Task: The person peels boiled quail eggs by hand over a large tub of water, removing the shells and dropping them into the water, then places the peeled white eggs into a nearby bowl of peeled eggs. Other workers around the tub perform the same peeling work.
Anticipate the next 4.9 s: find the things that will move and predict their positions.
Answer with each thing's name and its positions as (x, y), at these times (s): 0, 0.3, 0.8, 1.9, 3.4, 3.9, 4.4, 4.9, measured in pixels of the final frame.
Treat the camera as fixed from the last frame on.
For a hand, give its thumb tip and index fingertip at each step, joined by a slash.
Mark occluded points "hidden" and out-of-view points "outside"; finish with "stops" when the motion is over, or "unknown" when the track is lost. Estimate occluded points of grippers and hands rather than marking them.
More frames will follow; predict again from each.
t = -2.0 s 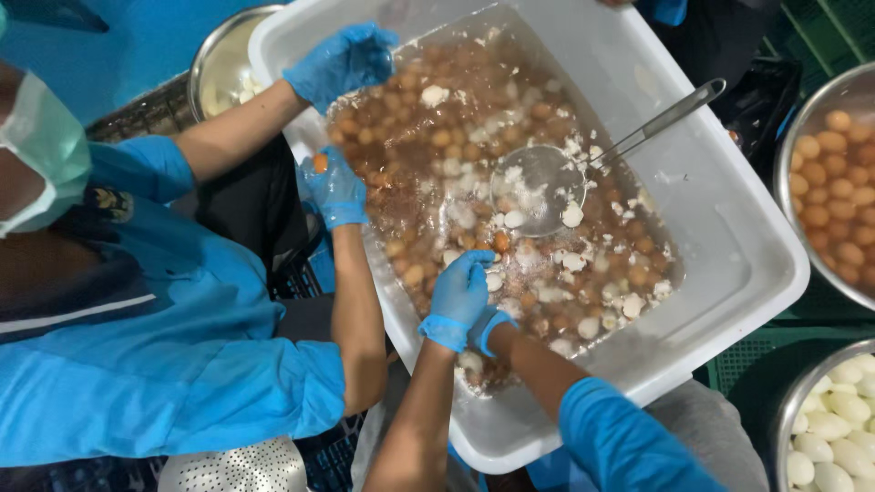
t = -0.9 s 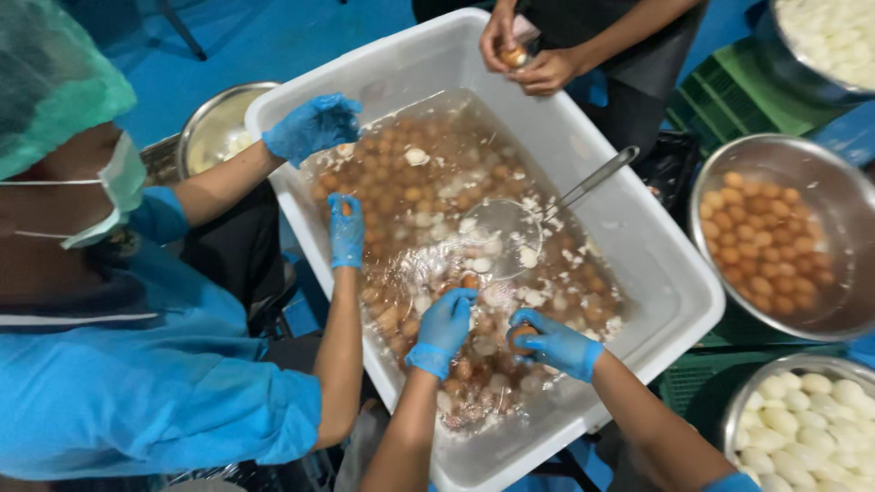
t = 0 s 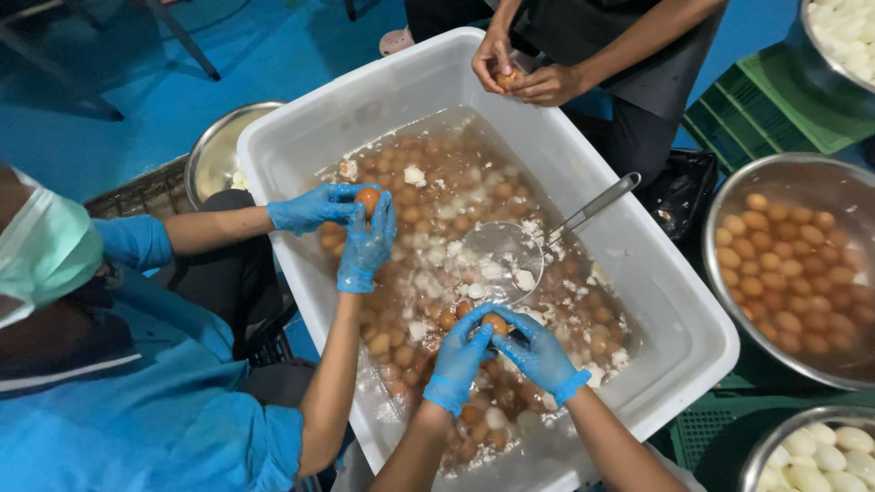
boiled egg: (494, 325) (492, 327) (495, 330) (596, 440) (492, 335) stops
left hand: (495, 320)/(496, 299) (487, 317)/(494, 300) (490, 315)/(492, 304) (499, 327)/(512, 325) (497, 344)/(496, 317) (493, 335)/(494, 311) stops
right hand: (495, 337)/(492, 304) (506, 325)/(499, 304) (491, 353)/(490, 311) (583, 455)/(580, 424) (498, 349)/(494, 310) (501, 347)/(503, 302) (501, 348)/(496, 315) (494, 352)/(490, 312)

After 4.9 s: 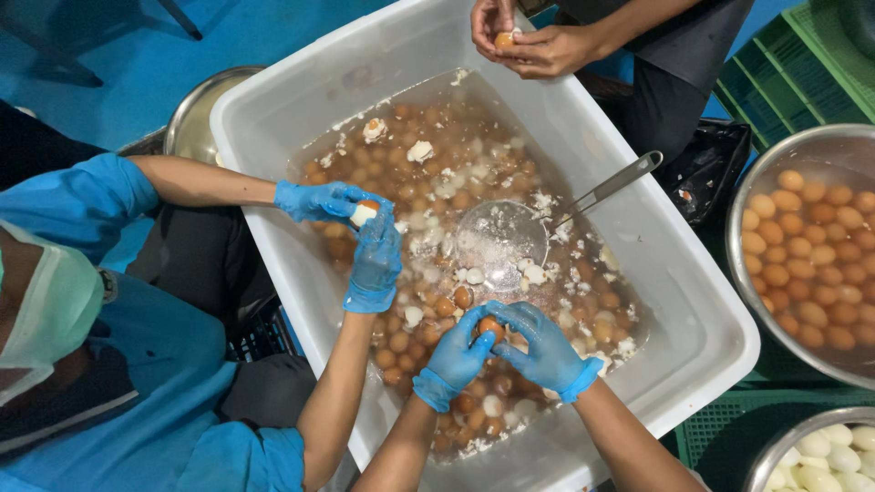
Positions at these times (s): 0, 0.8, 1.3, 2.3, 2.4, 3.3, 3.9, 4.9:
left hand: (496, 332)/(497, 304) (495, 331)/(501, 308) (493, 325)/(498, 301) (482, 317)/(489, 299) (481, 316)/(486, 297) (476, 310)/(489, 294) (471, 303)/(487, 295) (491, 330)/(493, 296)
right hand: (496, 349)/(492, 310) (500, 353)/(494, 316) (496, 350)/(496, 309) (500, 345)/(494, 311) (502, 342)/(503, 304) (496, 342)/(496, 313) (496, 335)/(499, 304) (507, 328)/(501, 302)

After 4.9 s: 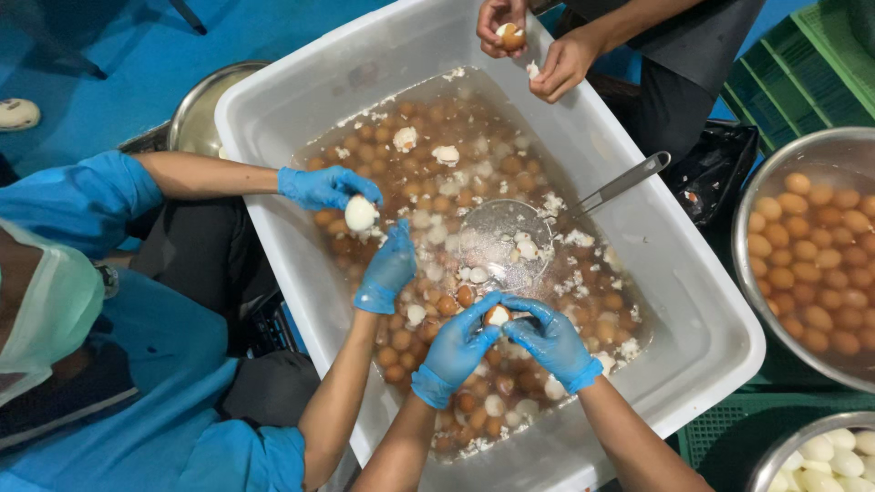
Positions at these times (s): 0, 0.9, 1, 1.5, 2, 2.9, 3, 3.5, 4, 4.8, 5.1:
boiled egg: (496, 317) (499, 326) (499, 326) (498, 324) (499, 322) (509, 325) (510, 326) (511, 326) (511, 324) (518, 310) (537, 305)
left hand: (495, 332)/(497, 297) (502, 337)/(498, 298) (501, 337)/(498, 299) (489, 326)/(499, 300) (498, 322)/(494, 290) (498, 327)/(500, 297) (498, 328)/(501, 298) (498, 329)/(502, 299) (500, 328)/(502, 302) (487, 317)/(492, 292) (469, 311)/(469, 282)
right hand: (511, 329)/(505, 304) (514, 327)/(508, 308) (516, 326)/(509, 308) (529, 310)/(518, 305) (501, 343)/(501, 305) (504, 343)/(502, 315) (505, 341)/(502, 314) (512, 337)/(507, 310) (507, 338)/(503, 310) (531, 301)/(514, 282) (536, 294)/(523, 276)

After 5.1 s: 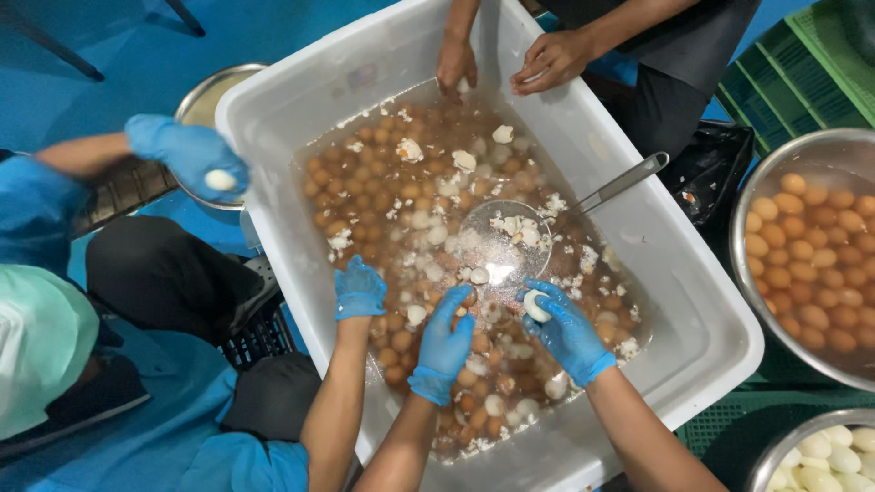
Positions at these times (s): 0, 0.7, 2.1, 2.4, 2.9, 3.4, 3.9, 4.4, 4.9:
boiled egg: hidden hidden hidden hidden (582, 436) (614, 459) (592, 370) (502, 320) (506, 336)
left hand: (470, 312)/(470, 283) (493, 353)/(497, 335) (476, 321)/(481, 306) (469, 324)/(474, 306) (485, 320)/(491, 305) (494, 331)/(500, 312) (565, 394)/(568, 339) (511, 330)/(504, 292) (512, 345)/(517, 311)
right hand: (536, 294)/(523, 277) outside/(835, 478) (406, 382)/(409, 363) (408, 386)/(416, 363) (556, 444)/(564, 417) (592, 464)/(608, 440) (615, 341)/(575, 345) (528, 327)/(529, 298) (515, 352)/(511, 319)

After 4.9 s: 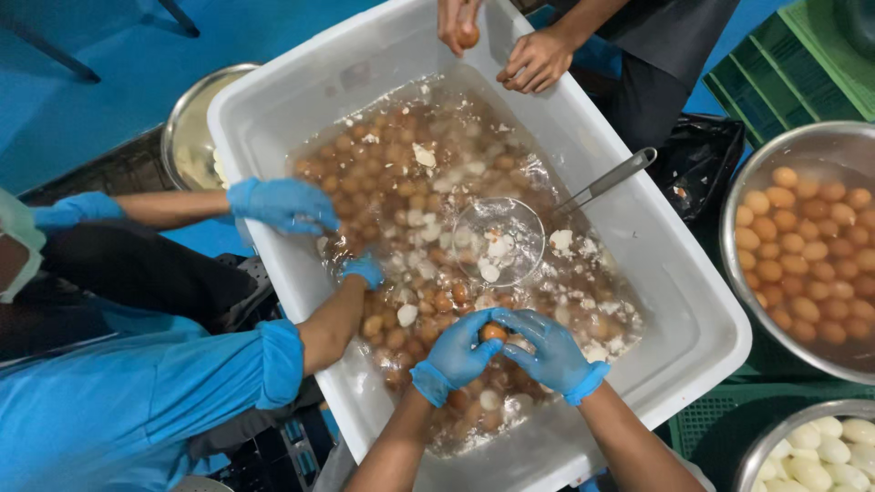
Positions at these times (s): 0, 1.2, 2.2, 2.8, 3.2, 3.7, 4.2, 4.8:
left hand: (500, 343)/(504, 309) (503, 341)/(503, 309) (497, 330)/(507, 314) (487, 322)/(501, 312) (485, 319)/(502, 310) (493, 325)/(503, 302) (486, 316)/(496, 302) (481, 311)/(492, 296)

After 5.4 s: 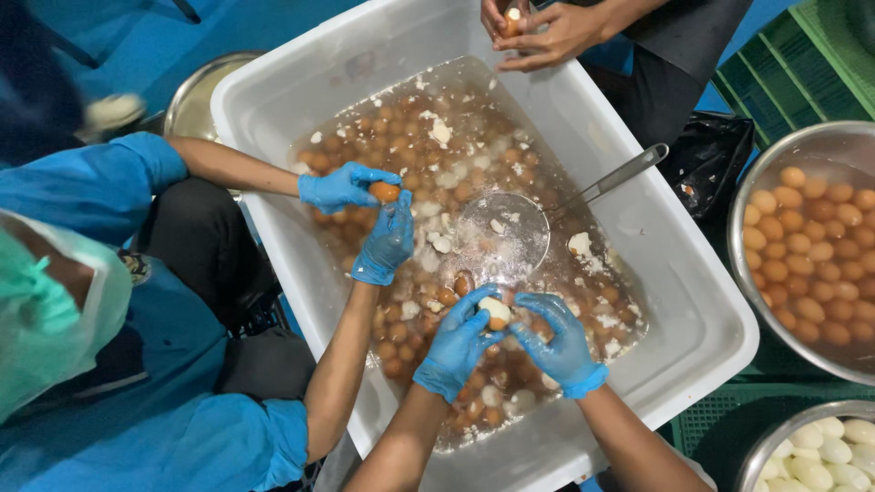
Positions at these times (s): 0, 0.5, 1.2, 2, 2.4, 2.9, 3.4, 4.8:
boiled egg: (495, 314) (502, 321) (501, 318) (500, 320) (540, 316) (724, 383) hidden hidden
left hand: (489, 307)/(497, 282) (495, 324)/(502, 294) (493, 313)/(503, 289) (489, 314)/(500, 292) (478, 299)/(478, 276) (477, 303)/(484, 285) (465, 310)/(475, 293) (446, 309)/(456, 291)
right hand: (517, 330)/(521, 301) (515, 328)/(511, 302) (516, 327)/(519, 298) (524, 318)/(525, 303) (544, 298)/(534, 276) (692, 380)/(693, 352) outside (446, 423)/(429, 390)

